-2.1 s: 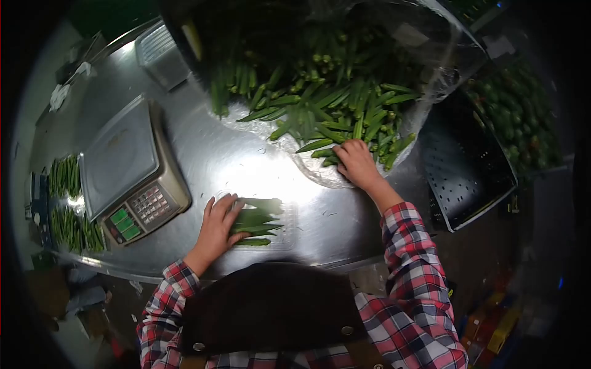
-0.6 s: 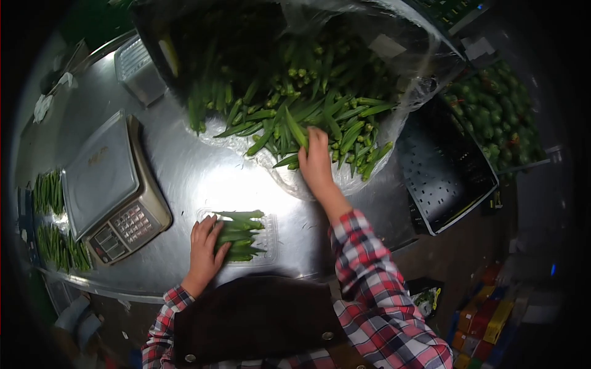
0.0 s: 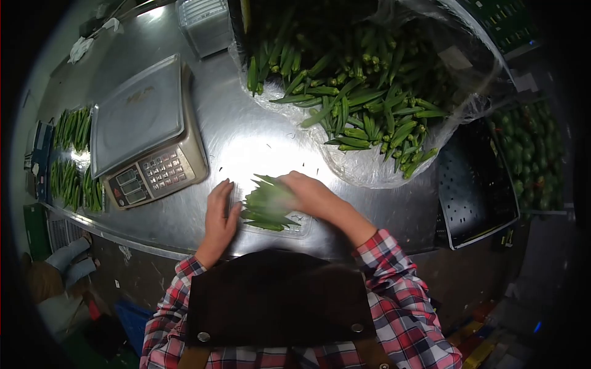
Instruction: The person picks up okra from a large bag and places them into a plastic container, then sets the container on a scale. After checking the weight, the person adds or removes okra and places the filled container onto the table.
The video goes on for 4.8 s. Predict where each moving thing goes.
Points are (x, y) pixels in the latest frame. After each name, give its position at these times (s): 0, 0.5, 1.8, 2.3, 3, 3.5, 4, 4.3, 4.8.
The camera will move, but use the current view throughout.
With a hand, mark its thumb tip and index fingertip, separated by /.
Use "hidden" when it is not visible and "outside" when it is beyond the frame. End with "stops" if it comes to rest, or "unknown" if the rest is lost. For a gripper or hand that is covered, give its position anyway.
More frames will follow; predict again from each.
clear plastic tray: (274, 208) (274, 207) (141, 127) (141, 127) (132, 130) (137, 130) (135, 129) (149, 129) (145, 121)
long okra pod: hidden (145, 103) (145, 103) (145, 103) (136, 108) (129, 108) (120, 104) (137, 94) (476, 211)
left hand: (237, 205)/(231, 185) (234, 214)/(228, 194) (107, 197)/(106, 187) (162, 239)/(165, 230) (93, 159)/(93, 151) (107, 140)/(103, 124) (103, 142)/(98, 128) (141, 154)/(129, 119) (140, 146)/(128, 117)
right hand: (281, 203)/(281, 185) (317, 210)/(319, 202) (219, 118)/(224, 117) (180, 104)/(183, 100) (155, 105)/(155, 99) (155, 100)/(148, 90) (150, 98)/(149, 85) (171, 106)/(175, 96) (395, 166)/(398, 166)

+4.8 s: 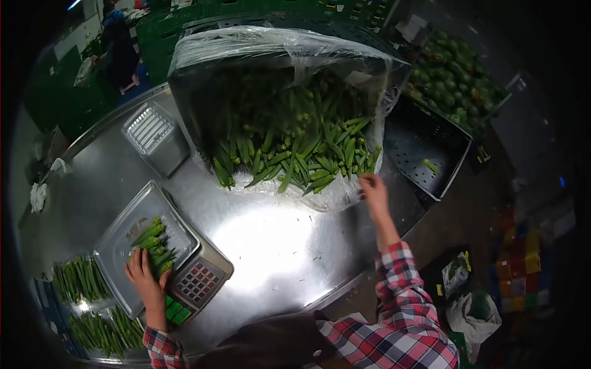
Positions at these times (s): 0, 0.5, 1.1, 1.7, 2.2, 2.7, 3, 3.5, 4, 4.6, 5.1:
clear plastic tray: (157, 249) (152, 252) (148, 256) (148, 256) (148, 256) (148, 256) (148, 256) (147, 256) (110, 290) (87, 335) (89, 332)
okra pod: hidden (317, 169) (145, 216) (146, 231) (146, 231) (146, 231) (146, 231) hidden hidden hidden hidden
okra pod: hidden hidden (155, 218) (183, 195) (151, 218) (150, 219) (150, 219) (150, 219) (150, 219) hidden hidden
left hand: (166, 271)/(143, 251) (151, 269)/(140, 257) (131, 313)/(118, 305) (133, 325)/(125, 319) (134, 339)/(126, 333) (127, 332)/(119, 326) (124, 328)/(116, 321) (134, 279)/(122, 265) (111, 314)/(106, 299) (97, 354)/(93, 353) (101, 354)/(100, 354)
right hand: (359, 179)/(361, 177) (315, 180)/(323, 174) (152, 222)/(151, 211) (183, 208)/(182, 200) (155, 222)/(152, 214) (190, 208)/(188, 195) (194, 210)/(194, 201) (180, 231)/(183, 226) (123, 260)/(122, 252) (127, 205)/(128, 200) (153, 164)/(148, 144)

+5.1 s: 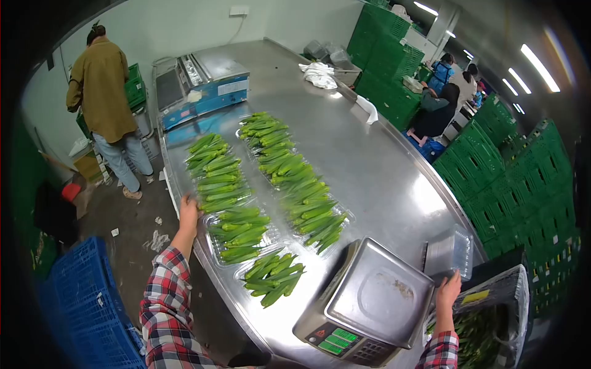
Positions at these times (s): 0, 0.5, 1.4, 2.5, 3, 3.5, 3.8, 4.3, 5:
clear plastic tray: (224, 187) (225, 188) (341, 152) (345, 163) stops
clear plastic tray: hidden hidden (462, 251) (470, 261) (458, 366) outside outside outside outside
left hand: (196, 199)/(192, 193) (197, 198)/(197, 198) (314, 152)/(315, 153) (346, 179)/(340, 173) (399, 285)/(407, 270) outside outside outside outside
right hand: (446, 279)/(459, 270) (448, 275)/(455, 268) (446, 274)/(448, 276) (452, 275)/(456, 270) outside outside outside outside outside

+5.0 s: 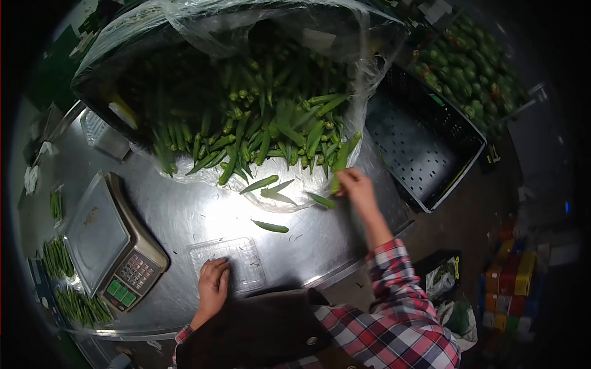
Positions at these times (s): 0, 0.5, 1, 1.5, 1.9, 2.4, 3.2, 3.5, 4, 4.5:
plastic-lined crate of okra: (245, 88) (245, 88) (245, 88) (245, 88) (245, 88) (238, 74) (236, 86) (247, 74) (245, 77) (237, 97)
okra pod: (338, 175) (433, 145) hidden hidden hidden hidden hidden hidden hidden hidden
small bunch of okra: (320, 199) (333, 210) (274, 191) (270, 203) (441, 175) hidden hidden hidden hidden hidden
left hand: (226, 273)/(227, 267) (228, 272)/(229, 266) (229, 273)/(230, 268) (228, 272)/(229, 266) (221, 267)/(220, 257) (112, 101)/(105, 103) (109, 130)/(106, 135) (108, 109)/(106, 111) (115, 92)/(120, 106) (194, 251)/(176, 234)
right hand: (339, 174)/(339, 175) (333, 211)/(346, 207) (286, 192)/(286, 181) (276, 213)/(282, 200) (443, 158)/(441, 159) (365, 75)/(371, 74) (362, 71)/(362, 75) (361, 66)/(363, 62) (385, 111)/(382, 110) (313, 233)/(318, 231)

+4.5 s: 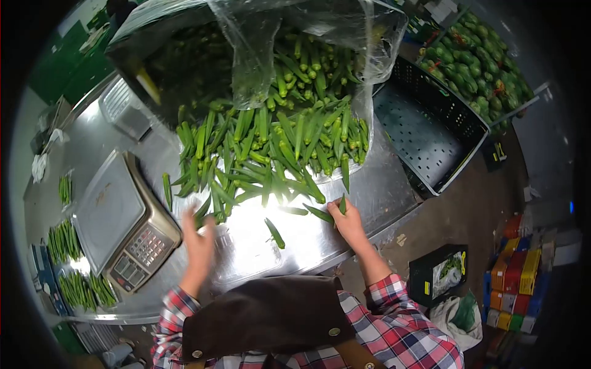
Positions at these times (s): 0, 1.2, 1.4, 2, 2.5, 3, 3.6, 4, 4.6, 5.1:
clear plastic tray: (249, 251) (247, 267) (246, 264) (245, 265) (246, 266) (239, 264) (247, 260) (254, 258) (239, 263) (226, 269)
handful of okra: hidden (272, 162) (271, 174) (240, 261) (250, 263) (238, 266) (242, 266) (251, 265) (221, 276) (221, 276)
handful of okra: hidden hidden hidden (298, 200) (293, 213) (296, 216) (277, 226) (284, 221) (279, 224) (239, 256)
left hand: (211, 220)/(195, 202) (243, 287)/(243, 274) (237, 286)/(232, 273) (239, 289)/(215, 262) (235, 280)/(236, 260) (218, 278)/(211, 261) (242, 280)/(223, 253) (252, 280)/(245, 255) (234, 285)/(216, 256) (215, 286)/(188, 259)
right hand: (328, 207)/(332, 207) (269, 184)/(267, 159) (272, 184)/(270, 163) (272, 245)/(266, 226) (290, 233)/(296, 202) (296, 224)/(292, 209) (281, 246)/(284, 218) (289, 241)/(290, 215) (281, 240)/(286, 223) (255, 265)/(247, 249)

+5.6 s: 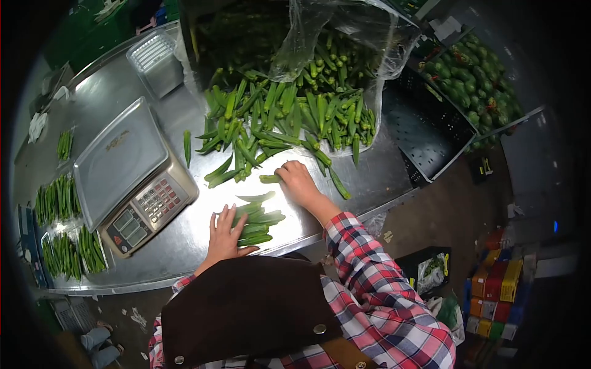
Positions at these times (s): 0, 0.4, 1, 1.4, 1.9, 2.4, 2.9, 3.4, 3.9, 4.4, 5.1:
clear plastic tray: (257, 224) (256, 224) (247, 222) (250, 223) (253, 222) (247, 224) (251, 218) (128, 168) (117, 168) stops
handful of okra: (316, 148) (313, 139) (255, 208) (241, 211) (257, 203) (247, 206) hidden hidden hidden hidden hidden
okra pod: hidden hidden (316, 164) (316, 164) (320, 160) (264, 209) (281, 186) (259, 150) (243, 179) (124, 190) (105, 149)
left hand: (256, 249)/(245, 216) (256, 249)/(246, 215) (228, 237)/(208, 211) (237, 245)/(216, 213) (246, 230)/(245, 206) (211, 234)/(198, 220) (216, 231)/(205, 214) (106, 199)/(97, 189) (96, 236)/(89, 230) (93, 260)/(87, 253) (119, 215)/(110, 202)
right hand: (284, 181)/(279, 173) (313, 146)/(320, 138) (279, 210)/(269, 199) (255, 209)/(241, 197) (320, 175)/(325, 162) (276, 213)/(268, 204) (286, 199)/(282, 192) (268, 168)/(265, 154) (259, 193)/(254, 182) (158, 176)/(144, 172) (130, 139)/(126, 133)

